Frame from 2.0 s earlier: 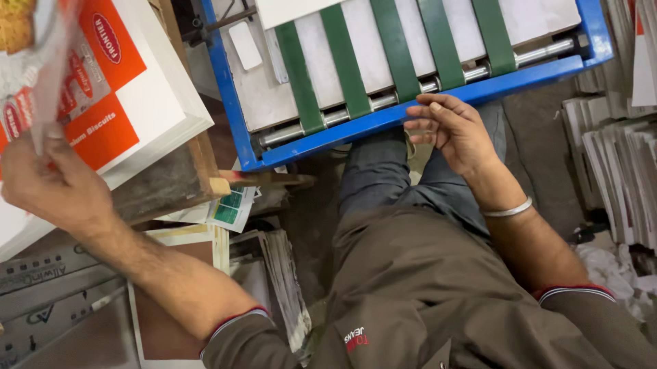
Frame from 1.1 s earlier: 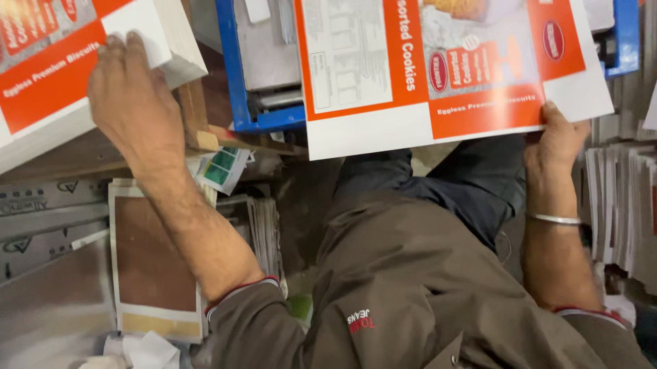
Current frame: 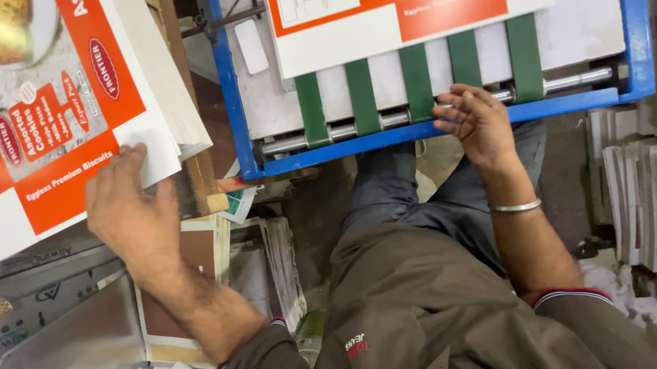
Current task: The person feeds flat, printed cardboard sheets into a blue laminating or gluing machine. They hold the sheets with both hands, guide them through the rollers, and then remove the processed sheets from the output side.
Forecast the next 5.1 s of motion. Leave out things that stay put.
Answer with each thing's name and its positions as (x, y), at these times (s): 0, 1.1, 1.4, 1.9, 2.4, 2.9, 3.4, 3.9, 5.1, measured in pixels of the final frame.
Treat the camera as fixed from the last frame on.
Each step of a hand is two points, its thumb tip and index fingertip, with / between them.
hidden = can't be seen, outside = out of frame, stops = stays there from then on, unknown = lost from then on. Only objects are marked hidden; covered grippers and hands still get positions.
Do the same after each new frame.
printed cookie box sheet: (62, 113) (437, 49) (444, 58) (434, 37) (447, 15) hidden hidden hidden hidden
printed cookie box sheet: hidden (63, 128) (63, 128) (57, 131) (144, 122) (365, 81) (452, 60) (441, 59) outside
printed cookie box sheet: hidden hidden hidden hidden outside outside (68, 137) (70, 125) (213, 78)
left hand: (163, 174)/(140, 153) (219, 173)/(168, 142) (165, 168)/(148, 150) (184, 179)/(168, 162) (311, 155)/(299, 128) (250, 175)/(199, 143) (176, 172)/(165, 153) (176, 177)/(165, 164) (401, 184)/(375, 136)
right hand: (470, 92)/(455, 88) (563, 78)/(587, 48) (570, 121)/(593, 91) (526, 66)/(517, 59) (409, 152)/(382, 132) (529, 77)/(532, 52) (591, 122)/(604, 93) (577, 98)/(587, 72) (397, 143)/(383, 118)

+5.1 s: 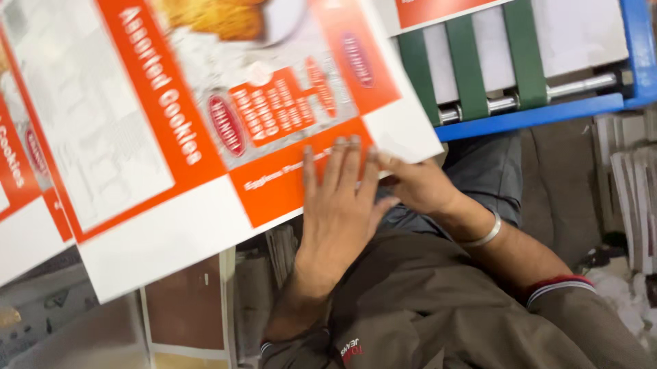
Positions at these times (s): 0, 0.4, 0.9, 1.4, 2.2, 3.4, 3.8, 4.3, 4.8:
printed cookie box sheet: (200, 103) (382, 81) (436, 78) (427, 62) (430, 30) hidden hidden hidden hidden
printed cookie box sheet: (26, 195) (26, 195) (66, 156) (71, 150) (155, 126) (428, 93) (423, 71) (401, 56) (401, 56)
printed cookie box sheet: hidden hidden hidden hidden (10, 238) (69, 155) (70, 156) (46, 120) (272, 24)
left hand: (389, 194)/(361, 149) (213, 189)/(170, 163) (171, 190)/(163, 174) (175, 192)/(167, 176) (309, 170)/(293, 137) (166, 190)/(162, 167) (182, 192)/(166, 170) (71, 193)/(63, 190) (383, 191)/(368, 144)
right hand: (385, 154)/(371, 130) (527, 84)/(541, 55) (560, 144)/(576, 117) (532, 89)/(536, 71) (401, 168)/(378, 152) (560, 151)/(574, 125) (539, 87)/(544, 65) (461, 136)/(451, 129) (418, 128)/(412, 104)

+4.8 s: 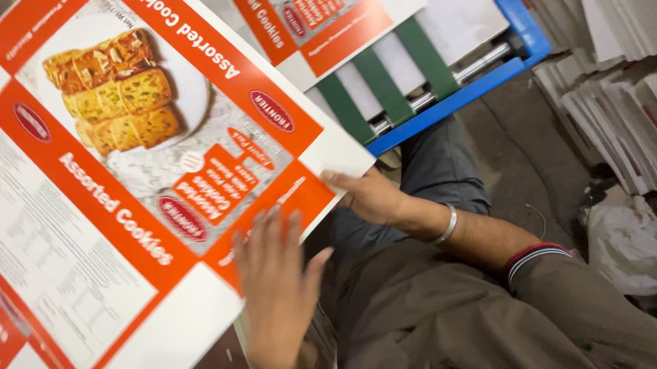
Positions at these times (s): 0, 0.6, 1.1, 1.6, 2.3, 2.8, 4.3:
printed cookie box sheet: (144, 174) (296, 121) (338, 138) (325, 106) (270, 118) hidden hidden
printed cookie box sheet: (36, 333) (36, 333) (36, 333) (24, 366) outside (269, 172) (310, 103)
left hand: (322, 250)/(287, 217) (144, 330)/(120, 319) (141, 335)/(111, 329) (149, 340)/(126, 330) (157, 339)/(114, 334) (241, 276)/(183, 268) (136, 357)/(99, 340)
right hand: (330, 177)/(317, 157) (421, 97)/(422, 80) (469, 141)/(467, 114) (412, 85)/(408, 71) (335, 184)/(317, 177) (382, 101)/(364, 89) (392, 107)/(383, 103)

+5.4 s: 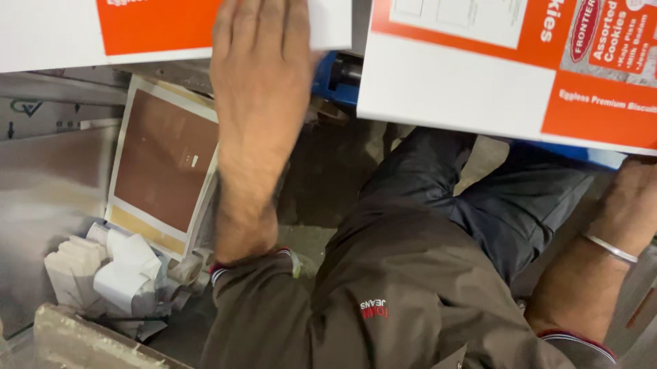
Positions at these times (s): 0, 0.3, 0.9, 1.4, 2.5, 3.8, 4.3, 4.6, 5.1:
printed cookie box sheet: (506, 67) (550, 76) (547, 87) (561, 61) hidden hidden hidden hidden hidden
printed cookie box sheet: (144, 26) (144, 26) outside outside (528, 66) (604, 27) (604, 27) hidden hidden
printed cookie box sheet: hidden hidden hidden hidden outside outside (324, 56) (499, 57) (541, 72)
left hand: (321, 54)/(296, 1) (277, 35)/(272, 15) (282, 59)/(256, 13) (260, 86)/(253, 44) (318, 86)/(288, 27) (258, 41)/outside (485, 120)/(493, 59) (330, 40)/outside outside

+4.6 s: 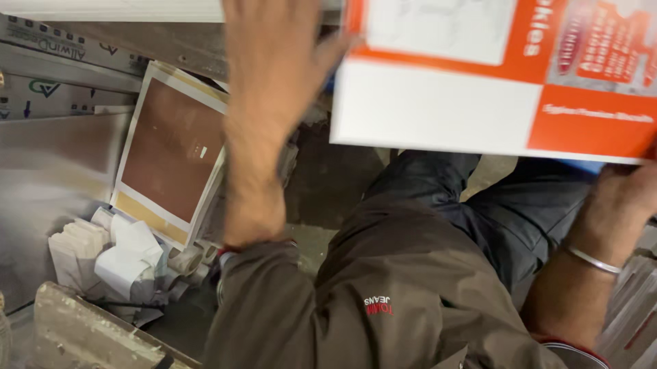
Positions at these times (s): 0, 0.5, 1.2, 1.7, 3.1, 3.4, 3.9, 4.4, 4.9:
printed cookie box sheet: (513, 72) (552, 89) (559, 90) (564, 70) hidden hidden hidden hidden hidden
printed cookie box sheet: hidden outside outside outside (570, 99) (551, 113) (558, 90) (567, 57) hidden
printed cookie box sheet: hidden hidden hidden hidden outside outside outside outside (370, 18)
left hand: (355, 45)/outside outside (283, 21)/(274, 11) (283, 45)/(268, 13) (279, 21)/outside (268, 21)/outside (283, 34)/(277, 0) outside (463, 155)/(468, 83)
right hand: outside outside (653, 193)/outside (604, 156)/(594, 145) outside (636, 224)/outside outside (593, 143)/(583, 131) (564, 116)/(571, 90)

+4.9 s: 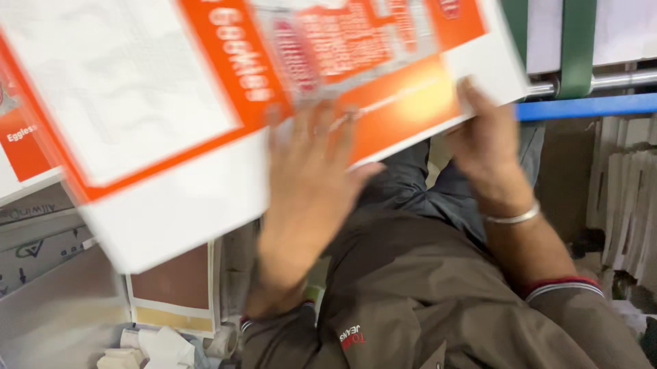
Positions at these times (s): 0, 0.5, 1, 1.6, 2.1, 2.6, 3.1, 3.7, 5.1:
printed cookie box sheet: (246, 82) (485, 47) (466, 75) (473, 44) (445, 16) hidden hidden hidden hidden
printed cookie box sheet: (18, 138) (18, 138) (62, 83) (59, 79) (64, 85) (309, 72) (479, 56) (463, 61) hidden
printed cookie box sheet: hidden hidden hidden hidden hidden (58, 87) (54, 85) (53, 87) (399, 68)
left hand: (378, 171)/(346, 111) (177, 118)/(141, 88) (175, 115)/(147, 104) (185, 132)/(152, 97) (162, 121)/(142, 83) (303, 157)/(263, 104) (154, 122)/(145, 100) (161, 116)/(152, 104) (226, 131)/(159, 85)
right hand: (468, 87)/(466, 59) (637, 81)/(625, 59) (591, 145)/(614, 113) (558, 84)/(551, 74) (477, 104)/(461, 84) (523, 70)/(531, 45) (615, 90)/(622, 71) (599, 99)/(612, 72) (567, 54)/(585, 24)

